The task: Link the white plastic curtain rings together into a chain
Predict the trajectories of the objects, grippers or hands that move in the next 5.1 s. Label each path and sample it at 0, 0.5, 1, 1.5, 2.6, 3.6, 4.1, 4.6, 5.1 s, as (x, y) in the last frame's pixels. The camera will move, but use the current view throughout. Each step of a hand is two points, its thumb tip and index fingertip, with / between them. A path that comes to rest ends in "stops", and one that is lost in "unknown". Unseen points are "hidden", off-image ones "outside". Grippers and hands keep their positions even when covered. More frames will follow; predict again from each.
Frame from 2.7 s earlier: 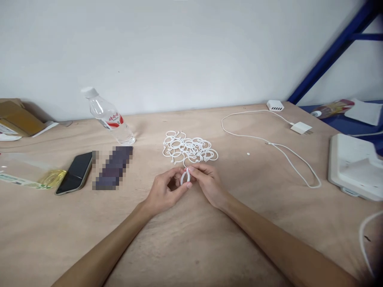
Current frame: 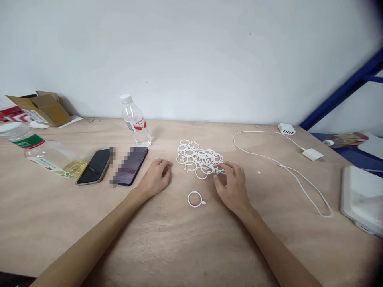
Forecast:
white plastic curtain ring: hidden (221, 169) (205, 178) (208, 177) (207, 180) (203, 186) (203, 186) (203, 187) (199, 192)
left hand: (168, 169)/(173, 165) (203, 199)/(204, 190) (206, 189)/(204, 176) (205, 181)/(204, 180) (188, 160)/(189, 159) (207, 191)/(211, 179) (207, 190)/(212, 187) (209, 190)/(213, 185) (179, 166)/(182, 165)
right hand: (217, 175)/(216, 166) (217, 170)/(215, 167) (209, 177)/(212, 174) (211, 174)/(214, 172) (213, 173)/(212, 174) (209, 179)/(207, 178) (207, 180)/(207, 181) (208, 178)/(205, 183) (201, 187)/(198, 189)

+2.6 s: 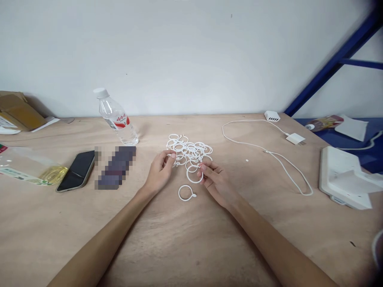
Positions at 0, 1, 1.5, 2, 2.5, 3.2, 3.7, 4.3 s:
dark purple smartphone: (117, 167) (117, 167) (117, 167) (117, 167) (117, 167) (104, 166) (101, 168) (105, 168)
white plastic curtain ring: (194, 174) (191, 179) (191, 179) (191, 181) (188, 186) (179, 195) stops
left hand: (175, 155)/(178, 154) (196, 184)/(200, 172) (195, 183)/(201, 180) (197, 183)/(202, 177) (167, 162)/(171, 161) (141, 155)/(141, 152) (141, 154)/(132, 142) (173, 166)/(176, 155)
right hand: (200, 165)/(200, 167) (196, 172)/(194, 171) (194, 174)/(195, 174) (195, 172)/(193, 177) (190, 181)/(187, 183) (198, 176)/(191, 169) (197, 175)/(193, 174) (199, 172)/(193, 172)

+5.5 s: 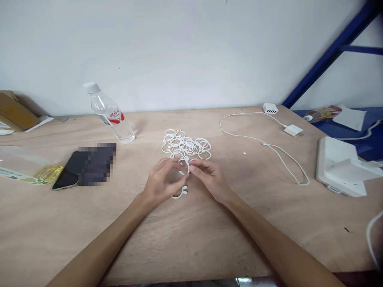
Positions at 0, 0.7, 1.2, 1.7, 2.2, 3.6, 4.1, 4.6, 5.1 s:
white plastic curtain ring: (184, 167) (186, 172) (184, 190) stops
white plastic curtain ring: hidden (194, 165) (200, 165) (180, 172) (185, 173) (189, 184) stops
white plastic curtain ring: hidden hidden hidden hidden hidden (196, 164) (185, 174) (186, 178) (191, 181)
left hand: (186, 173)/(184, 172) (186, 181)/(179, 179) (182, 184)/(186, 178) (187, 179)/(185, 162) (189, 177)/(190, 167) (189, 178)/(188, 160) (192, 179)/(189, 167) (189, 180)/(188, 167) (190, 179)/(191, 172)
right hand: (190, 166)/(188, 166) (198, 162)/(195, 161) (200, 171)/(196, 173) (192, 171)/(186, 171) (193, 165)/(187, 164) (198, 159)/(197, 165) (191, 168)/(187, 164) (197, 162)/(194, 163) (202, 161)/(200, 163)

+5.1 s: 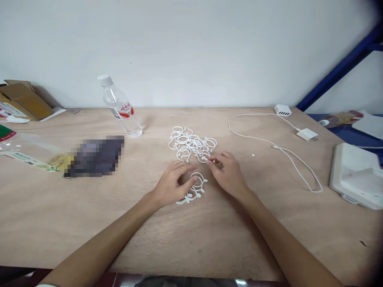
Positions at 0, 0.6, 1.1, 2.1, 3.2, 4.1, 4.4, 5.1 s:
white plastic curtain ring: (204, 157) (213, 157) (221, 161) (197, 170) (197, 193) stops
white plastic curtain ring: hidden hidden hidden (183, 153) (182, 152) (196, 168) (196, 169) (184, 182)
left hand: (197, 177)/(198, 170) (196, 171)/(198, 164) (207, 155)/(204, 159) (204, 177)/(204, 168) (180, 156)/(180, 156) (201, 170)/(202, 164) (203, 172)/(202, 165) (182, 162)/(187, 159)
right hand: (209, 160)/(207, 162) (220, 149)/(218, 159) (220, 149)/(220, 158) (203, 163)/(197, 162) (196, 171)/(193, 178) (204, 160)/(198, 160) (203, 161)/(200, 164) (201, 165)/(195, 163)

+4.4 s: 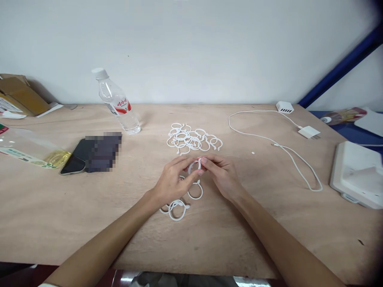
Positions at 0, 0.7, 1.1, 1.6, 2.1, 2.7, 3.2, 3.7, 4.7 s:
white plastic curtain ring: (194, 167) (181, 180) stops
white plastic curtain ring: (184, 148) (187, 154) (191, 162) (193, 163) (195, 168) (188, 178) stops
white plastic curtain ring: hidden hidden hidden hidden hidden (176, 146) (198, 157) (194, 162) (197, 171)
left hand: (201, 170)/(201, 162) (181, 159)/(185, 156) (189, 163)/(198, 161) (196, 170)/(197, 155) (200, 173)/(205, 165) (180, 153)/(182, 147) (190, 163)/(195, 161) (196, 169)/(193, 162) (196, 168)/(196, 159)
right hand: (201, 159)/(198, 162) (199, 163)/(194, 161) (194, 168)/(189, 168) (197, 161)/(193, 165) (201, 159)/(197, 161) (194, 166)/(190, 170) (204, 154)/(200, 160) (197, 160)/(195, 161) (199, 159)/(197, 164)

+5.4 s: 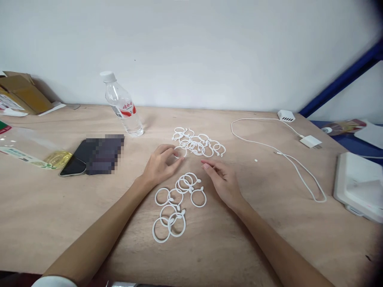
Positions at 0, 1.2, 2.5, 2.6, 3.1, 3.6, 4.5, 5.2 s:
white plastic curtain ring: (180, 152) (200, 169) (192, 179) (192, 179) hidden hidden hidden hidden
white plastic curtain ring: hidden hidden (202, 159) (202, 161) (203, 168) (200, 170) (194, 179) (194, 179)
white plastic curtain ring: hidden hidden hidden hidden hidden hidden (192, 147) (202, 165)
left hand: (182, 159)/(178, 157) (199, 173)/(201, 171) (200, 162)/(198, 165) (201, 161)/(198, 166) (206, 174)/(200, 171) (203, 175)/(198, 169) (195, 151)/(193, 148) (205, 164)/(203, 163)
right hand: (205, 164)/(200, 161) (207, 163)/(204, 168) (208, 161)/(206, 152) (209, 160)/(206, 153) (209, 162)/(205, 161) (207, 164)/(201, 166) (205, 167)/(200, 161) (197, 173)/(201, 160)

